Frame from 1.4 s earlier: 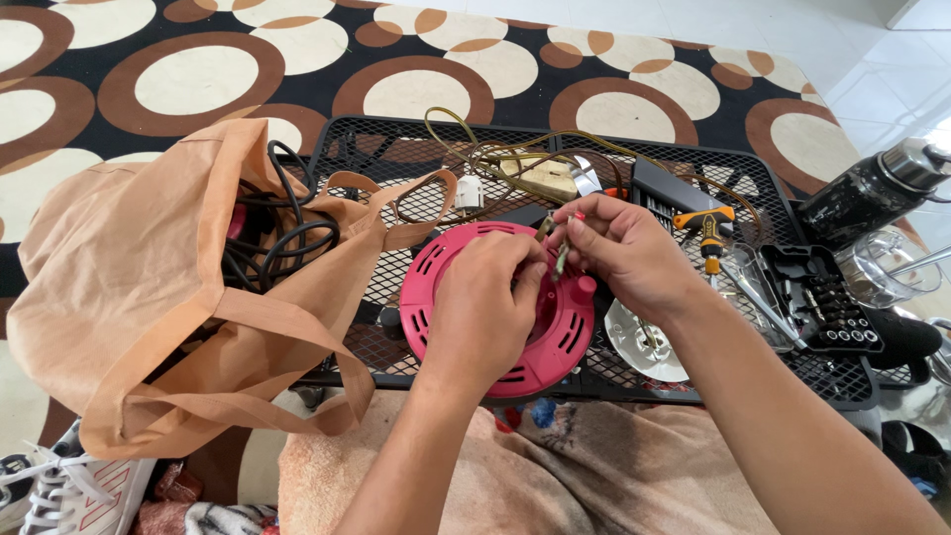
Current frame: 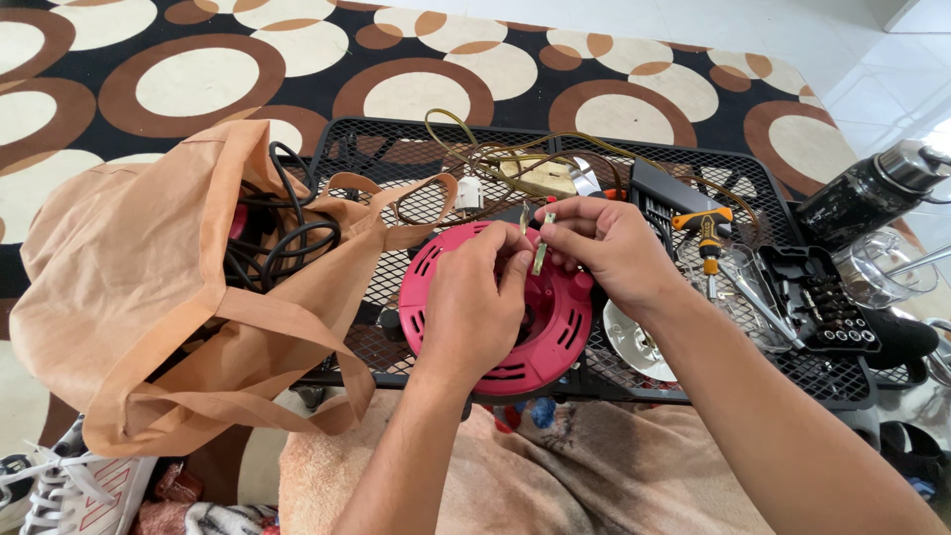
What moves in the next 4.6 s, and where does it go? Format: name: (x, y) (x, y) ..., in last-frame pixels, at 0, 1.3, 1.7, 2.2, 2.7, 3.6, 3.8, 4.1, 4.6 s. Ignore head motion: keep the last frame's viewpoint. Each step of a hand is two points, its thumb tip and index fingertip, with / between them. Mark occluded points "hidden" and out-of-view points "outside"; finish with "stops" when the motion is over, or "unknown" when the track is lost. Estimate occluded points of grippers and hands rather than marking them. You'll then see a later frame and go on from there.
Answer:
left hand: (526, 252)/(524, 252) (536, 274)/(532, 271) (540, 270)/(534, 263) (538, 270)/(542, 266) (539, 272)/(541, 266) (542, 278)/(522, 248) stops
right hand: (547, 233)/(536, 221) (551, 227)/(554, 217) stops

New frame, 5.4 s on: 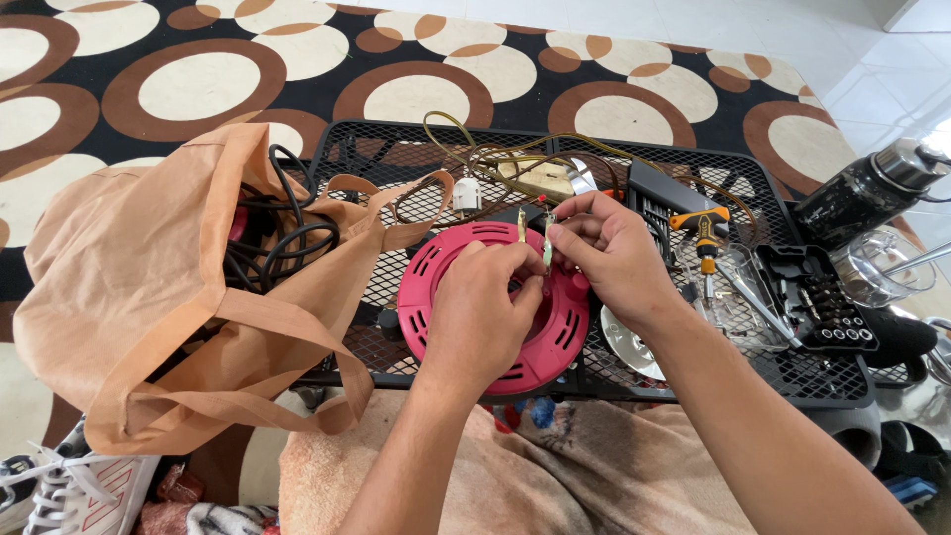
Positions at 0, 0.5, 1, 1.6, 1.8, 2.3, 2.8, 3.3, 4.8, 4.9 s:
left hand: (538, 283)/(537, 273) (538, 281)/(524, 265) (538, 279)/(520, 256) (537, 280)/(520, 258) (533, 275)/(517, 257) (536, 275)/(515, 259) (529, 271)/(521, 256) (526, 285)/(520, 260) (539, 276)/(542, 257) (543, 279)/(547, 262)
right hand: (553, 231)/(555, 221) (552, 232)/(556, 219) (550, 237)/(554, 222) (548, 236)/(552, 223) (545, 237)/(551, 223) (542, 238)/(546, 222) (543, 237)/(549, 218) (544, 235)/(550, 217) (564, 234)/(574, 222) (562, 235)/(573, 224)

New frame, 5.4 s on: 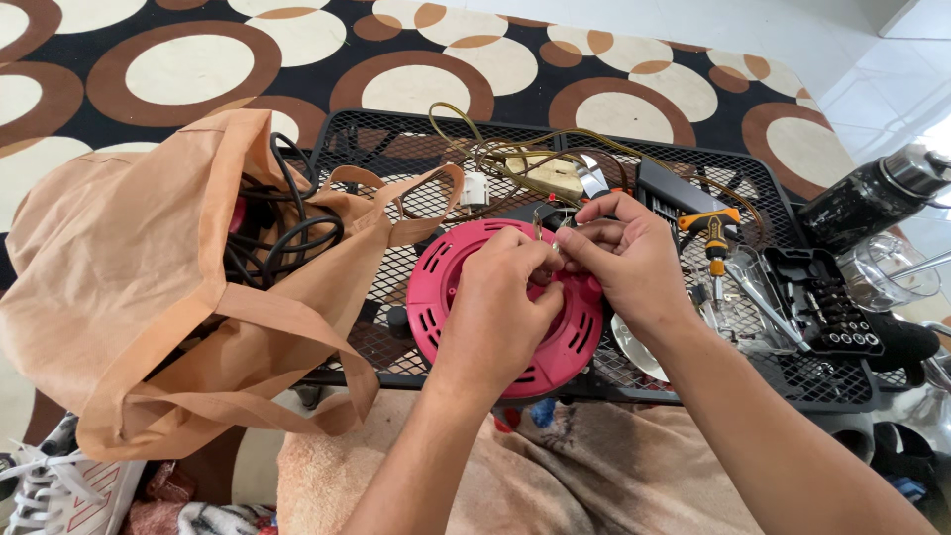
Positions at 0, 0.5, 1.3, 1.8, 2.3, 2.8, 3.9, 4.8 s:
left hand: (560, 283)/(559, 265) (549, 272)/(555, 250) (539, 265)/(544, 248) (541, 263)/(537, 259) (520, 266)/(519, 267) (522, 259)/(520, 258) (567, 288)/(542, 247) (528, 267)/(520, 265)
right hand: (564, 235)/(578, 224) (560, 234)/(575, 222) (555, 238)/(560, 225) (556, 239)/(562, 226) (547, 244)/(554, 229) (551, 241)/(555, 226) (562, 236)/(561, 223) (553, 246)/(560, 231)

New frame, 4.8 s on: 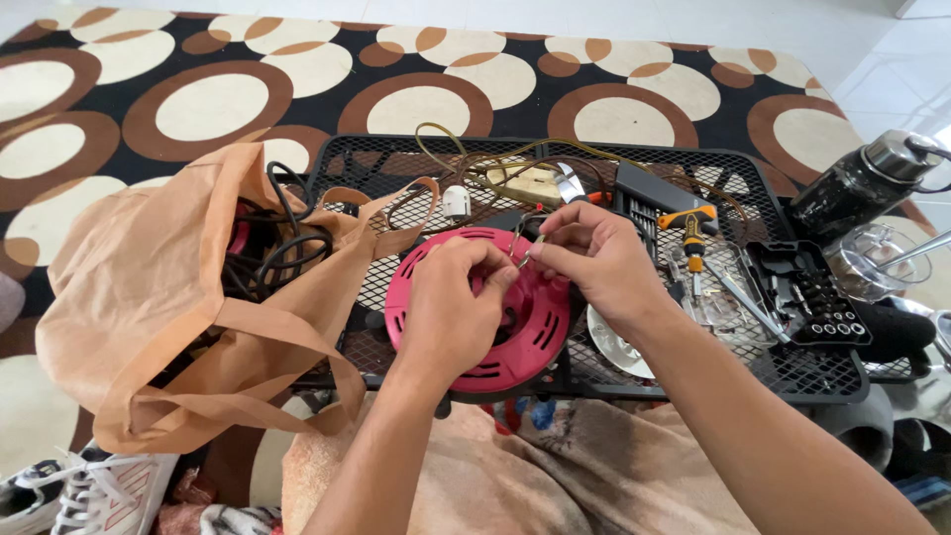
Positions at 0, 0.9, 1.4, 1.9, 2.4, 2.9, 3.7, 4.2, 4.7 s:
brass contact ring with wires: (525, 245) (523, 248) (521, 249) (515, 245) (516, 242) (517, 241) (518, 243) (504, 240) (498, 239)
left hand: (511, 273)/(504, 272) (513, 275)/(506, 278) (513, 262)/(508, 267) (516, 260)/(510, 262) (514, 251)/(512, 259) (514, 246)/(509, 260) (504, 243)/(500, 244) (494, 245)/(486, 244) (493, 248)/(486, 250)
right hand: (536, 252)/(543, 237) (533, 250)/(527, 244) (543, 259)/(534, 247) (524, 296)/(526, 264) (522, 279)/(524, 261) (524, 282)/(522, 263) (531, 276)/(537, 264) (531, 268)/(536, 267) (526, 283)/(524, 253)

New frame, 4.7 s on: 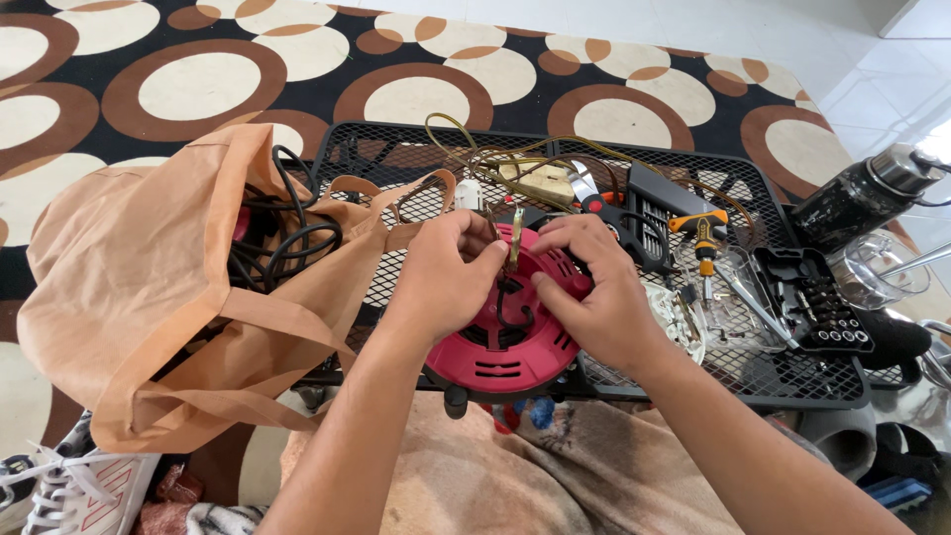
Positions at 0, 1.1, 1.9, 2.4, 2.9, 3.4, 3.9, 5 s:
brass contact ring with wires: (508, 236) (505, 235) (502, 235) (498, 232) (487, 229) (486, 230) (487, 227) (467, 230)
left hand: (503, 245)/(495, 247) (497, 245)/(497, 241) (498, 239)/(492, 240) (498, 239)/(487, 241) (505, 242)/(482, 242) (504, 242)/(485, 246) (504, 238)/(484, 246) (488, 244)/(471, 249)
right hand: (537, 281)/(537, 251) (528, 270)/(520, 261) (514, 287)/(518, 272) (516, 284)/(517, 272) (519, 279)/(522, 266) (514, 279)/(514, 260) (526, 272)/(523, 259) (489, 285)/(501, 270)

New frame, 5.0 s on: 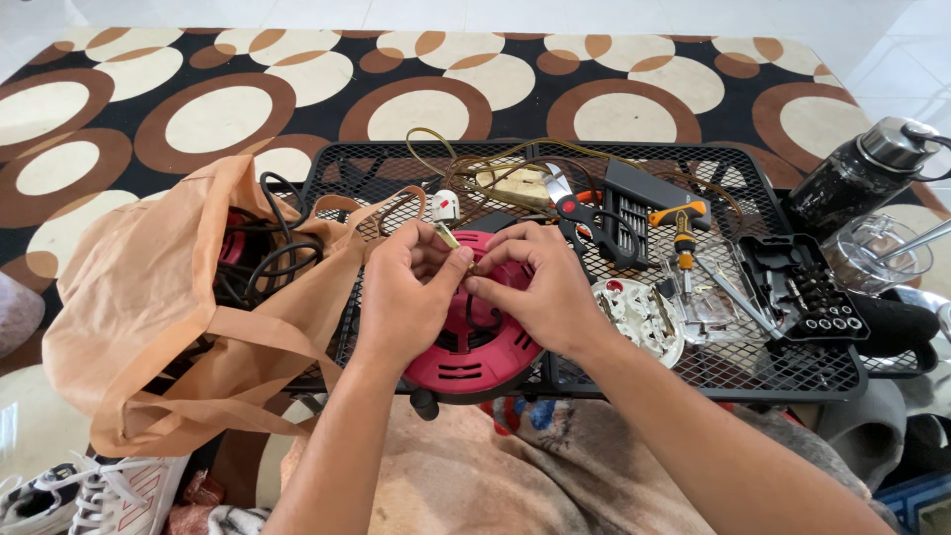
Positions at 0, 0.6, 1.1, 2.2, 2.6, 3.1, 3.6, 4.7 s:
brass contact ring with wires: (449, 239) (471, 239) (469, 237) (459, 242) (465, 241) (466, 240) (472, 237) (477, 232)
left hand: (468, 251)/(454, 257) (489, 249)/(472, 253) (489, 248)/(474, 252) (483, 254)/(468, 252) (484, 260)/(471, 255) (490, 264)/(472, 259) (489, 271)/(480, 261) (496, 239)/(483, 239)
right hand: (473, 291)/(486, 276) (496, 279)/(506, 267) (498, 280)/(506, 266) (486, 284)/(498, 273) (491, 288)/(506, 277) (514, 271)/(509, 237) (498, 255)/(477, 237) (500, 253)/(499, 251)

